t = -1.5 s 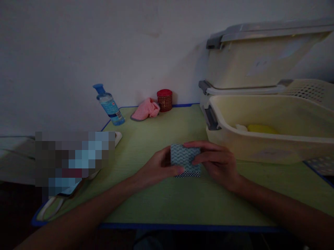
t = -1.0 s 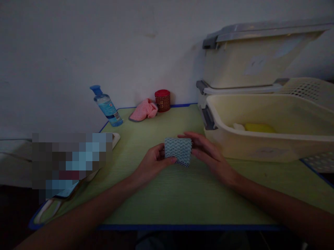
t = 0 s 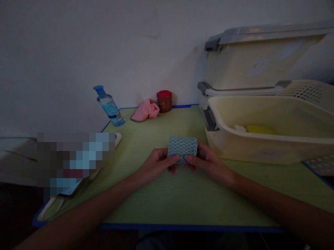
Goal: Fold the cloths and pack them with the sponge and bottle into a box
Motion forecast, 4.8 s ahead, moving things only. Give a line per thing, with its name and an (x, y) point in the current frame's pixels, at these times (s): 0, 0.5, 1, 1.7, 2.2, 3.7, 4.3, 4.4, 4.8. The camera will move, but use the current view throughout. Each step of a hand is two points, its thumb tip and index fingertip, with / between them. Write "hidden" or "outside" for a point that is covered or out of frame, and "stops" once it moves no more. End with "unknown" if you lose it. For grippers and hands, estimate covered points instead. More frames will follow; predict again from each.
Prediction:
blue-green patterned cloth: (182, 149) (184, 152) (183, 154) (179, 164) (179, 169) (178, 158) (177, 162) (177, 162) (178, 168)
left hand: (183, 156)/(178, 164) (181, 159)/(179, 167) (176, 147)/(174, 151) (172, 149)/(171, 158) (174, 149)/(172, 160) (171, 143)/(171, 157) (172, 144)/(173, 158) (173, 145)/(171, 158) (174, 148)/(176, 161)
right hand: (184, 157)/(184, 151) (186, 163)/(183, 154) (179, 167)/(179, 155) (174, 170)/(177, 166) (180, 160)/(186, 169) (177, 169)/(184, 178) (180, 174)/(179, 178) (183, 167)/(179, 171) (186, 158)/(183, 165)

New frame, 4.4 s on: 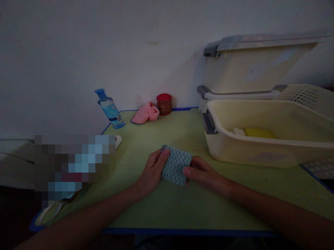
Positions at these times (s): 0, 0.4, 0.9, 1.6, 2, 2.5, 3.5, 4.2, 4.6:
blue-green patterned cloth: (176, 165) (177, 171) (177, 163) (178, 163) (177, 161) (180, 160) (185, 158) (179, 155) (179, 157)
left hand: (172, 148)/(170, 161) (174, 151)/(175, 164) (169, 147)/(172, 158) (174, 147)/(178, 157) (171, 146)/(172, 159) (169, 157)/(176, 158) (179, 168)/(181, 157) (176, 155)/(172, 143) (172, 153)/(177, 159)
right hand: (182, 170)/(178, 174) (185, 161)/(182, 169) (181, 179)/(172, 177) (178, 179)/(182, 182) (181, 166)/(174, 164) (182, 157)/(176, 156) (186, 154)/(180, 151) (187, 160)/(190, 151) (192, 149)/(185, 142)

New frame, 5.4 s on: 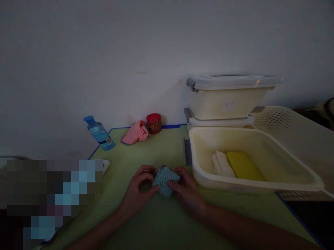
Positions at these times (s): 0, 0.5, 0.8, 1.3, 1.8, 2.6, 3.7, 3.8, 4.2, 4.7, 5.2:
blue-green patterned cloth: (166, 181) (166, 183) (165, 182) (165, 184) (164, 195) (158, 193) (167, 183) (167, 183) (167, 198) (181, 199) (242, 186)
left hand: (159, 185)/(154, 187) (156, 180)/(156, 185) (155, 179)/(156, 184) (156, 182)/(150, 179) (157, 207)/(164, 182) (156, 180)/(154, 185) (153, 174)/(151, 167) (155, 177)/(152, 166) (159, 185)/(156, 172) (169, 180)/(161, 167) (229, 156)/(206, 140)
right hand: (169, 182)/(176, 174) (168, 183)/(171, 174) (167, 183)/(168, 173) (166, 185)/(173, 169) (164, 191)/(168, 175) (161, 205)/(163, 181) (176, 170)/(166, 172) (177, 173)/(163, 173) (171, 203)/(163, 175) (193, 212)/(187, 181) (266, 168)/(234, 158)

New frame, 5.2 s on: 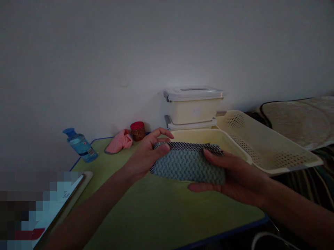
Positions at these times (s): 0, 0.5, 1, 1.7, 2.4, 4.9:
blue-green patterned cloth: (188, 162) (209, 137) (187, 149) (186, 162) stops
left hand: (175, 143)/(171, 138) (181, 125)/(174, 121) (165, 118)/(160, 110) (175, 134)/(174, 132) (175, 167)/(170, 164) unknown
right hand: (199, 149)/(187, 147) (215, 129)/(209, 129) (190, 154)/(183, 150) (192, 165)/(190, 159) (194, 164)/(191, 158) (199, 167)/(193, 157)

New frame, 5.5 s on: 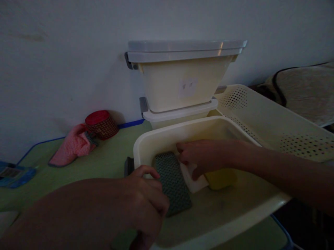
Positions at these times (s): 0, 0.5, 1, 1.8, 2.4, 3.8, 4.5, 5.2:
pink cloth: (73, 146) (73, 146) (73, 146) (75, 143) hidden (38, 177) stops
blue detergent bottle: (11, 174) (11, 174) (11, 174) (11, 174) (11, 174) (46, 137) (24, 165) (81, 193)
right hand: (196, 179)/(187, 166) (184, 158)/(186, 158) (189, 172)/(188, 172) outside outside outside outside outside/(96, 201)

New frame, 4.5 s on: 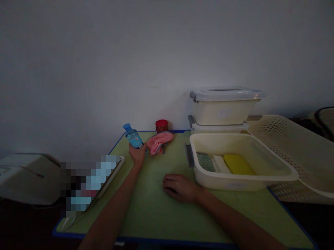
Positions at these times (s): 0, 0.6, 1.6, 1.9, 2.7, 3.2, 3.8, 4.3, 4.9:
blue detergent bottle: (134, 139) (161, 156) (166, 165) (170, 169) (172, 168) (170, 169) (169, 169) stops
left hand: (146, 142)/(138, 142) (165, 154)/(167, 158) (155, 148)/(172, 157) (159, 149)/(172, 158) (165, 150)/(173, 155) (164, 149)/(171, 154) (165, 149)/(170, 157) (160, 149)/(171, 155) (159, 146)/(171, 155)
right hand: (166, 189)/(165, 191) (163, 177)/(168, 162) (168, 178)/(165, 176) (174, 173)/(166, 183) (175, 171)/(169, 177) (170, 172)/(165, 175) (164, 178)/(165, 173) (166, 180)/(165, 173) (162, 193)/(164, 178)

